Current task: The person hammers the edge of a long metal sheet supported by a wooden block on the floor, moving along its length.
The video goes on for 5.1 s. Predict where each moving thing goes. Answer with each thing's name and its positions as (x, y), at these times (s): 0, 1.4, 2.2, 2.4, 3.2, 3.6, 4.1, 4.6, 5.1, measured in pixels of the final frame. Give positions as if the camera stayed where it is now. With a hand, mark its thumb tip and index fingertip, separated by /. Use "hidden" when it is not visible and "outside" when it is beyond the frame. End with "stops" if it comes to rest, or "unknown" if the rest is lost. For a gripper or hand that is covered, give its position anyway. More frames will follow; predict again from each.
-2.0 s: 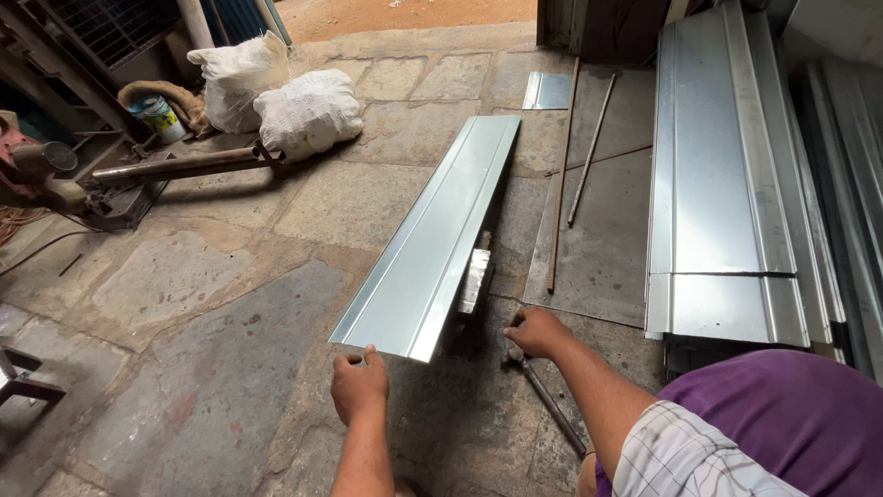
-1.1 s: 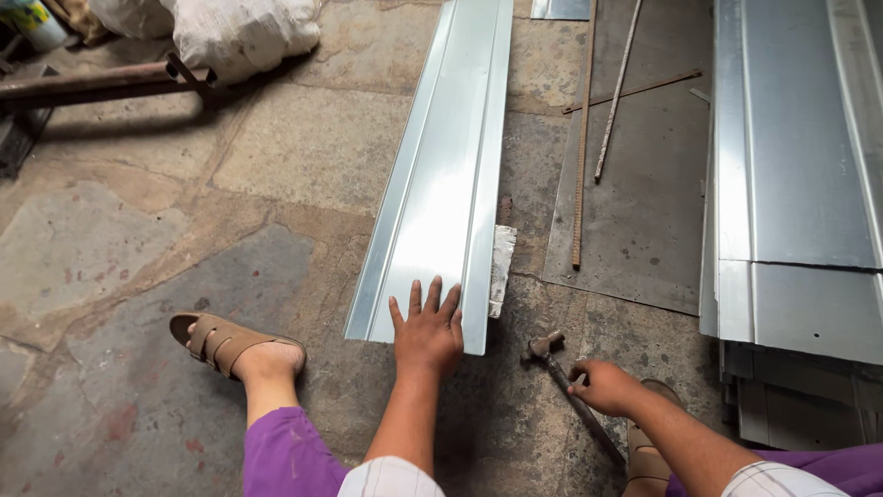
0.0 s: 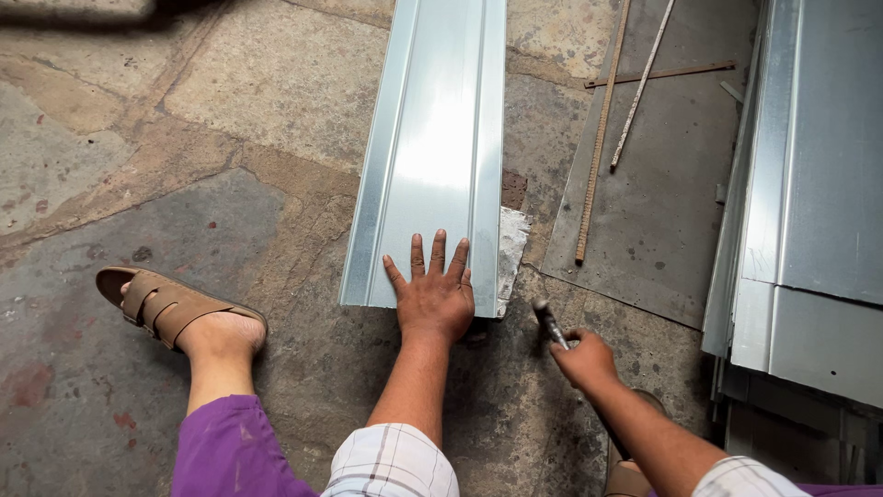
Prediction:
long galvanized metal sheet: (440, 117) (436, 109) (439, 118) (437, 121) (435, 127) (436, 128) (434, 124) (435, 128) (435, 135)
ball-peen hammer: (557, 335) (574, 264) (581, 325) (573, 264) (710, 360) (724, 272) (735, 269) (743, 279) (773, 283)
left hand: (467, 273)/(463, 238) (466, 268)/(450, 232) (465, 275)/(448, 240) (463, 277)/(445, 242) (463, 284)/(445, 249) (462, 285)/(444, 250) (462, 295)/(445, 260) (463, 298)/(447, 263) (464, 308)/(447, 270)
right hand: (556, 352)/(568, 339) (588, 304)/(582, 269) (570, 348)/(559, 314) (593, 308)/(580, 273) (638, 349)/(626, 319) (645, 333)/(631, 294) (629, 338)/(614, 317) (677, 335)/(671, 297) (679, 333)/(681, 278)

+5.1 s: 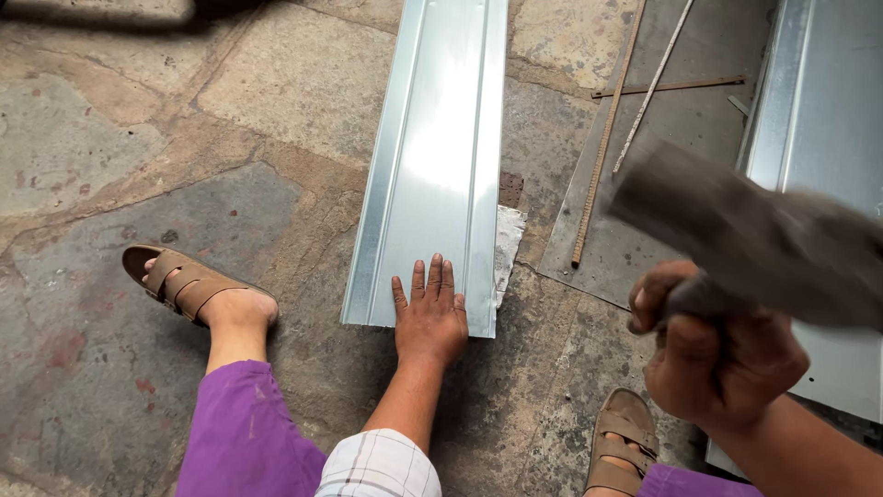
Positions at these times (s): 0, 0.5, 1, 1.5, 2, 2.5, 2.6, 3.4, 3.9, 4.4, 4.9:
long galvanized metal sheet: (440, 134) (443, 134) (441, 129) (441, 121) (442, 119) (442, 127) (442, 129) (448, 141) (442, 134) (443, 152) (444, 143)
ball-peen hammer: (717, 269) (725, 282) (721, 282) (720, 254) (730, 267) (666, 277) (545, 277) (562, 223) (538, 226) (550, 212) (518, 224)
left hand: (458, 298)/(445, 262) (460, 299)/(447, 263) (458, 299)/(445, 263) (457, 298)/(446, 261) (456, 300)/(445, 265) (457, 305)/(447, 266) (458, 309)/(448, 271) (456, 326)/(448, 289) (455, 334)/(447, 297) (457, 339)/(449, 301) (451, 346)/(445, 308)
right hand: (642, 320)/(645, 268) (686, 343)/(670, 309) (634, 331)/(624, 277) (681, 316)/(669, 286) (623, 305)/(620, 249) (617, 306)/(611, 282) (573, 305)/(568, 275) (585, 281)/(575, 245) (565, 282)/(559, 243) (565, 269)/(562, 239) (546, 274)/(549, 239)

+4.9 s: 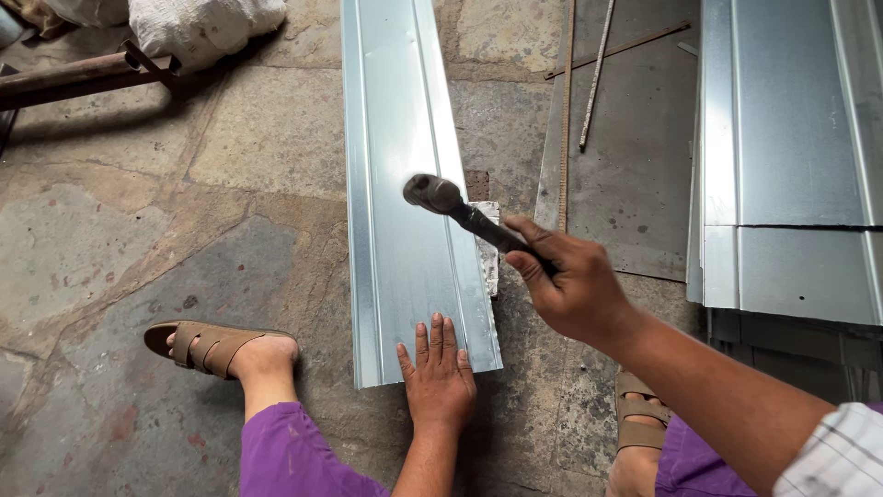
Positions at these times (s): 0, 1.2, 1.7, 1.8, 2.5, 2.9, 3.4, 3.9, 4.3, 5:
long galvanized metal sheet: (404, 168) (413, 168) (408, 168) (408, 168) (406, 169) (409, 180) (412, 192) (413, 200) (412, 199) (410, 194)
ball-peen hammer: (483, 226) (617, 177) (571, 152) (610, 242) (500, 246) (553, 241) (579, 250) (622, 238) (514, 149) (573, 236)
left hand: (461, 355)/(445, 321) (445, 372)/(460, 335) (445, 377)/(457, 337) (445, 377)/(457, 337) (441, 386)/(457, 346) (441, 398)/(457, 356) (444, 407)/(461, 369) (446, 415)/(461, 377) stops
right hand: (521, 267)/(517, 233) (604, 249)/(590, 219) (582, 237)/(583, 186) (567, 262)/(566, 238) (515, 273)/(512, 260) (533, 264)/(526, 236) (545, 269)/(546, 256) (567, 266)/(562, 227) (533, 231)/(520, 208) (541, 257)/(533, 235)

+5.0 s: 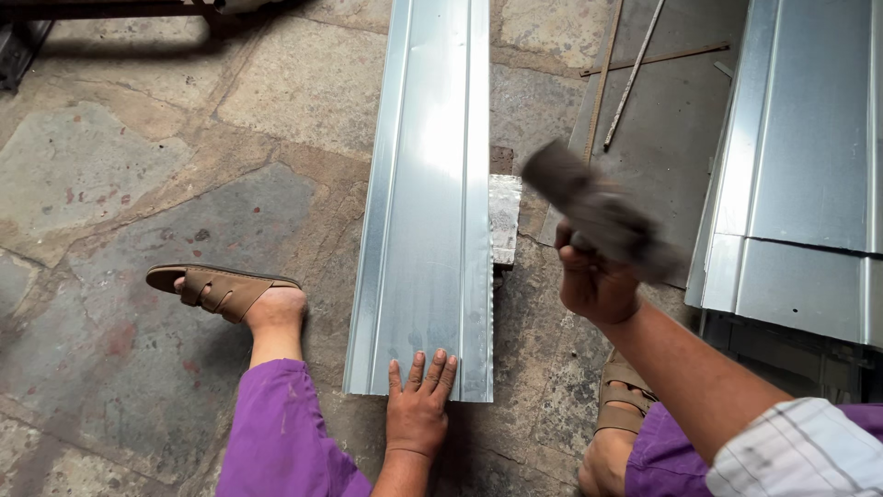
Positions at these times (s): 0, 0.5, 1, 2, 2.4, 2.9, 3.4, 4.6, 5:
long galvanized metal sheet: (432, 168) (432, 156) (431, 159) (446, 167) (443, 172) (454, 173) (453, 174) (454, 158) (451, 157)
ball-peen hammer: (596, 228) (627, 180) (514, 247) (670, 176) (548, 143) (500, 245) (521, 232) (557, 144) (536, 213)
left hand: (431, 393)/(453, 358) (424, 388)/(447, 354) (502, 337)/(457, 331) (473, 347)/(473, 285) (468, 353)/(466, 290) (460, 359)/(464, 297) (447, 357)/(460, 298) (433, 362)/(451, 309) (434, 364)/(451, 309)
right hand: (560, 243)/(557, 220) (592, 206)/(586, 207) (525, 274)/(533, 253) (629, 244)/(626, 199) (566, 221)/(558, 206) (527, 281)/(526, 253) (539, 273)/(539, 258) (571, 236)/(560, 209) (545, 258)/(546, 250)

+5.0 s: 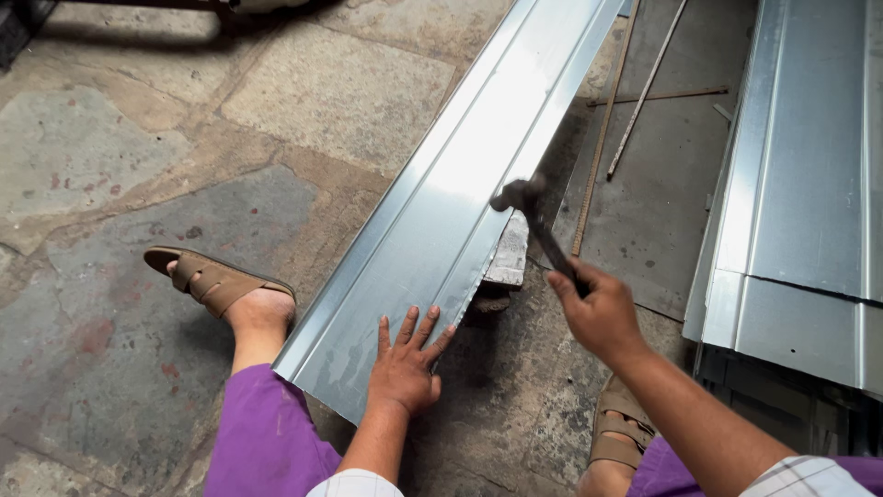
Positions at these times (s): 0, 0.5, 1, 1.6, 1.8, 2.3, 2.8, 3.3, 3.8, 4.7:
long galvanized metal sheet: (461, 179) (460, 186) (462, 197) (455, 198) (457, 196) (458, 196) (460, 198) (465, 204) (462, 201) (484, 214)
ball-peen hammer: (544, 237) (533, 254) (523, 273) (540, 232) (666, 206) (593, 210) (571, 223) (637, 163) (555, 193) (517, 265)
left hand: (435, 384)/(454, 329) (434, 388)/(455, 335) (435, 401)/(453, 346) (431, 404)/(451, 352) (426, 403)/(448, 350) (423, 406)/(448, 356) (418, 412)/(445, 359) (422, 419)/(449, 366) (425, 416)/(449, 362) (457, 409)/(453, 353)
right hand: (551, 281)/(551, 274) (544, 295)/(543, 293) (544, 306)/(543, 303) (557, 275)/(554, 265) (617, 269)/(608, 232) (590, 272)/(582, 238) (578, 274)/(568, 257) (618, 243)/(608, 213) (589, 260)/(576, 231) (531, 288)/(537, 284)

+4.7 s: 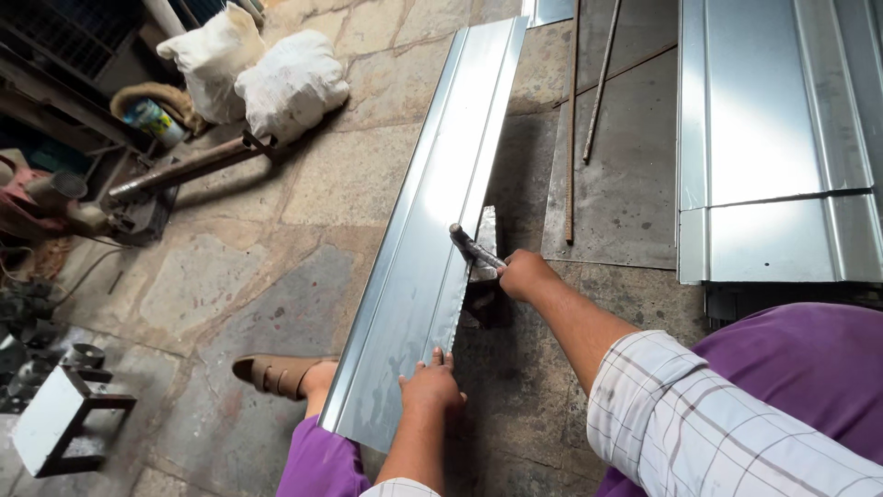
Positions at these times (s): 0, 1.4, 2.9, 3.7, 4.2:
long galvanized metal sheet: (437, 218) (430, 213) (422, 218) (424, 228) (424, 232)
ball-peen hammer: (481, 254) (505, 266) (489, 138) (487, 253) (483, 250)
left hand: (460, 397)/(447, 348) (444, 337)/(435, 291) (445, 309)/(445, 278) (447, 316)/(450, 285) (447, 317)/(451, 287)
right hand: (499, 271)/(507, 265) (529, 289)/(541, 290) (490, 215)/(495, 209) (506, 275)/(517, 270) (499, 263)/(502, 235)

